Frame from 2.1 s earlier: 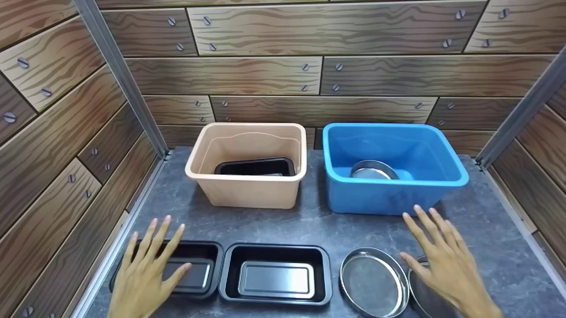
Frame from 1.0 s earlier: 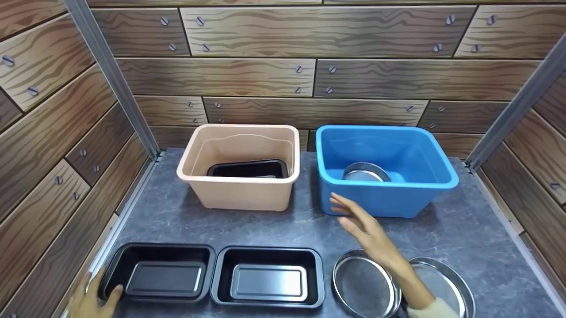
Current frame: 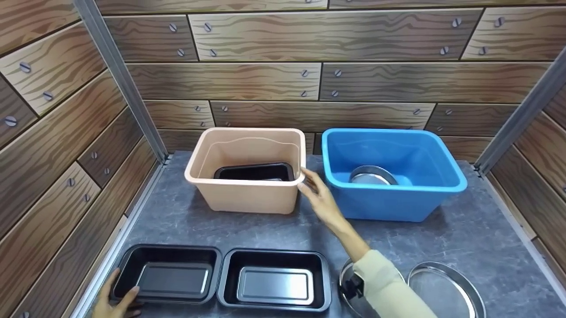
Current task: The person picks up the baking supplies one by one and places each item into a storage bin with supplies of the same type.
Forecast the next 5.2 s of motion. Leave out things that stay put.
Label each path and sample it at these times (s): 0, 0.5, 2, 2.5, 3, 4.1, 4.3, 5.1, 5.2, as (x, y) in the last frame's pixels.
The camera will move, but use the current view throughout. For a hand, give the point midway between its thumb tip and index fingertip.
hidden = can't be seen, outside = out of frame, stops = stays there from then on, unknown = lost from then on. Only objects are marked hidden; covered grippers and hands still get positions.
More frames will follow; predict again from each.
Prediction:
black loaf pan: (165, 274) (166, 273) (152, 250) (155, 231) (163, 206) (215, 160) (220, 158) (240, 155) (240, 156)
left hand: (141, 277) (140, 276) (119, 270) (121, 252) (128, 227) (185, 178) (192, 175) (213, 169) (214, 168)

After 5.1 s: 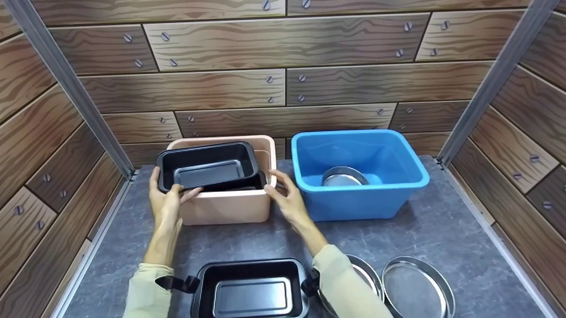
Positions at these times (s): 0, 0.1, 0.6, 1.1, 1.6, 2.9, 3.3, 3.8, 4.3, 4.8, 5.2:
black loaf pan: (207, 166) (208, 167) (211, 172) (212, 175) (215, 173) (216, 181) stops
left hand: (181, 182) (182, 182) (188, 178) (190, 176) (198, 177) (203, 185) (198, 216) (211, 248) (211, 270) (212, 281) (213, 287)

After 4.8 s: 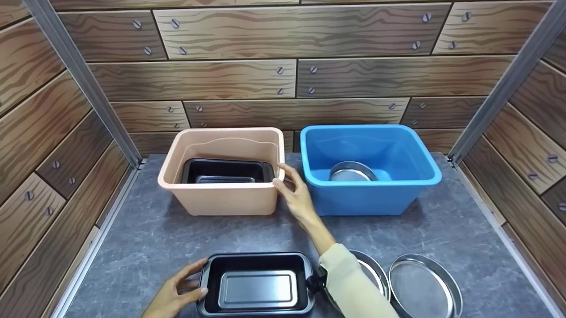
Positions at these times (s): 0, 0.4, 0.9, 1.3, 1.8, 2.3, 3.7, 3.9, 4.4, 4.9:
black loaf pan: (256, 284) (257, 284) (256, 284) (256, 284) (256, 284) (256, 284) (244, 278) (240, 274) (232, 265) (225, 251)
left hand: (218, 272) (219, 277) (221, 279) (220, 281) (219, 282) (217, 280) (203, 276) (199, 274) (188, 269) (177, 262)

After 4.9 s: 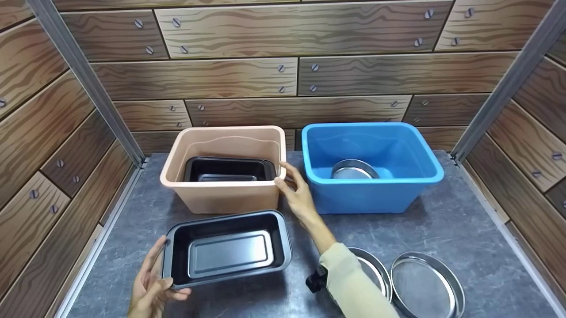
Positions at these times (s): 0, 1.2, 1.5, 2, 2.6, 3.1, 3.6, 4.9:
black loaf pan: (227, 249) (207, 198) (203, 183) (199, 159) (205, 155) (212, 156) (219, 162) (229, 172)
left hand: (180, 260) (159, 222) (159, 207) (166, 184) (176, 173) (189, 170) (194, 169) (201, 179)

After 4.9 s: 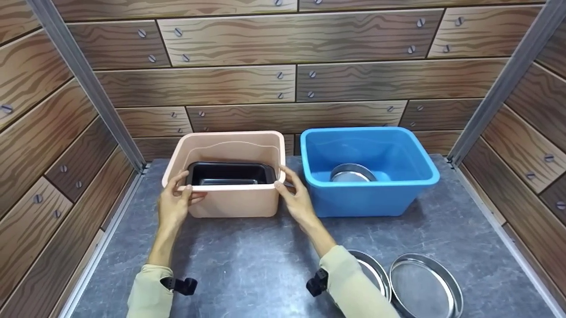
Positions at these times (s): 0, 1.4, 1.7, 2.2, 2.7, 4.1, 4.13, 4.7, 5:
left hand: (201, 184) (263, 197) (280, 196) (304, 185) (314, 177) (323, 177) stops
right hand: (286, 178) (342, 217) (375, 225) (421, 242) (461, 262) (447, 286) stops

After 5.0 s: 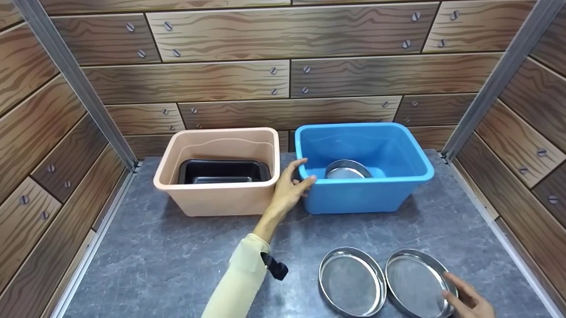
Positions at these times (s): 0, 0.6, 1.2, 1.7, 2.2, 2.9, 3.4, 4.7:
round metal sieve: (422, 284) (426, 270) (429, 260) (428, 253) (425, 237) (410, 201) (395, 182) (370, 156)
right hand: (439, 278) (450, 273) (455, 271) (454, 266) (451, 255) (436, 219) (421, 198) (395, 166)

